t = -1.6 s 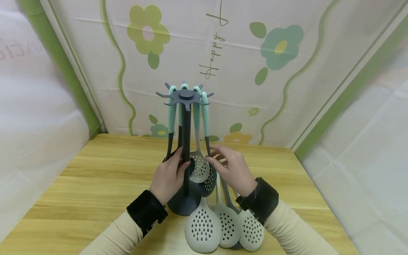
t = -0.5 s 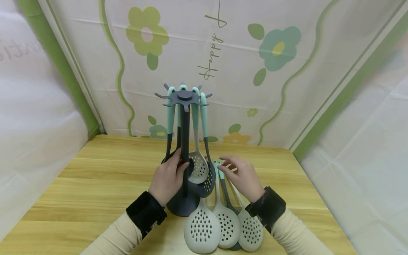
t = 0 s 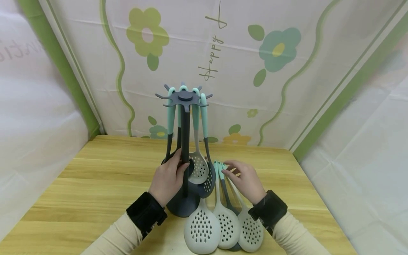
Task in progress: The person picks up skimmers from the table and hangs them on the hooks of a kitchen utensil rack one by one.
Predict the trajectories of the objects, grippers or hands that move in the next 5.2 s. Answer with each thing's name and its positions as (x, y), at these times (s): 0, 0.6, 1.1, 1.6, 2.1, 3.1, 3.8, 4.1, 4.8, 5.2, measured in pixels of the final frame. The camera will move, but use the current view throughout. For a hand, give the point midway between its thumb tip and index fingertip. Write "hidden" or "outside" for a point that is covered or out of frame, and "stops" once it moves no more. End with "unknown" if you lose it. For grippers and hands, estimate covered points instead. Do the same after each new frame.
light gray skimmer with mint handle: (240, 200) (240, 200) (240, 200) (240, 200) (240, 200) (241, 201) (244, 194) (246, 189) (248, 183) (246, 179)
left hand: (186, 159) (186, 159) (187, 159) (187, 159) (186, 159) (187, 159) (190, 151) (191, 153) (187, 154) (187, 154)
right hand: (223, 169) (227, 175) (229, 180) (231, 184) (234, 188) (238, 197) (239, 190) (242, 184) (244, 176) (243, 172)

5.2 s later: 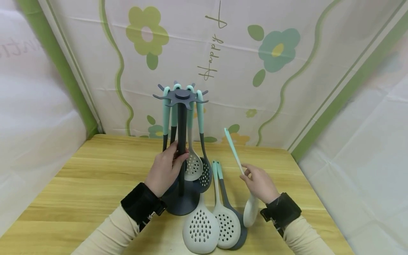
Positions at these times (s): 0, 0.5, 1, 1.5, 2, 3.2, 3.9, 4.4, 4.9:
light gray skimmer with mint handle: (245, 178) (245, 175) (242, 174) (241, 172) (240, 171) (236, 167) (233, 164) (231, 162) (229, 158)
right hand: (242, 172) (240, 171) (238, 169) (237, 169) (237, 169) (234, 166) (231, 165) (228, 166) (227, 163)

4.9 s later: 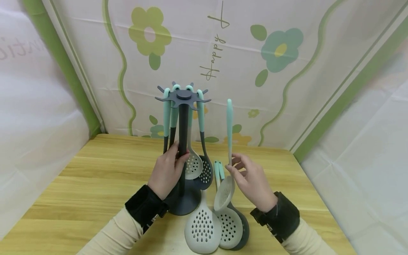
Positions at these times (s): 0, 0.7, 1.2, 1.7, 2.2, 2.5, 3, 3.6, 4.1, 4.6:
light gray skimmer with mint handle: (230, 159) (225, 157) (223, 156) (220, 156) (218, 157) (215, 158) (211, 158) (208, 158) (208, 158) (204, 157)
right hand: (228, 163) (223, 163) (220, 162) (219, 162) (216, 163) (213, 164) (208, 164) (206, 167) (210, 174) (212, 177)

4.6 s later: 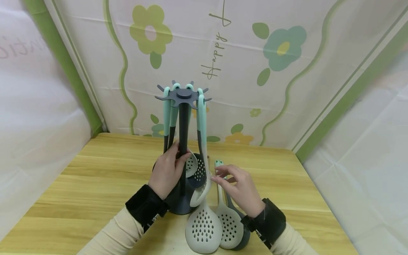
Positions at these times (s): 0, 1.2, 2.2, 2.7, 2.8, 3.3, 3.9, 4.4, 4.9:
left hand: (188, 154) (189, 153) (189, 153) (188, 153) (188, 153) (189, 150) (188, 153) (182, 151) (180, 152)
right hand: (212, 176) (218, 184) (227, 191) (227, 194) (227, 194) (226, 201) stops

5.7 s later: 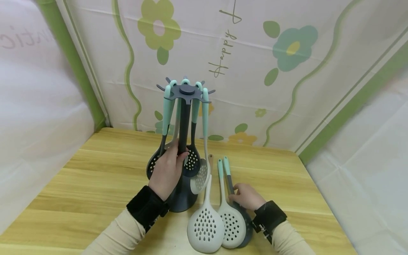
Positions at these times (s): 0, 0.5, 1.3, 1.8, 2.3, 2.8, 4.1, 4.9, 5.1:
dark gray skimmer with mint handle: (233, 194) (234, 187) (242, 179) (244, 177) (243, 174) (242, 172) (239, 170) (238, 169) (236, 169)
right hand: (231, 197) (232, 190) (241, 180) (243, 177) (242, 175) (241, 171) (238, 169) stops

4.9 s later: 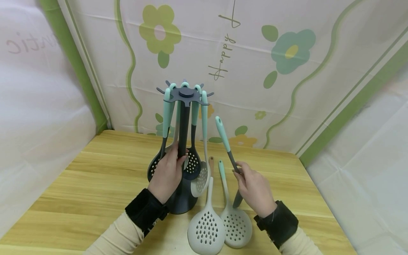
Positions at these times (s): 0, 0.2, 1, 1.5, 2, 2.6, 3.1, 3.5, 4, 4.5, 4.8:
dark gray skimmer with mint handle: (237, 171) (235, 170) (230, 170) (227, 169) (223, 168) (221, 165) (218, 165) (217, 165) (214, 167) (207, 166) (204, 167)
right hand: (235, 170) (234, 171) (229, 173) (225, 172) (222, 171) (219, 171) (216, 169) (215, 170) (211, 170) (205, 170) (202, 172)

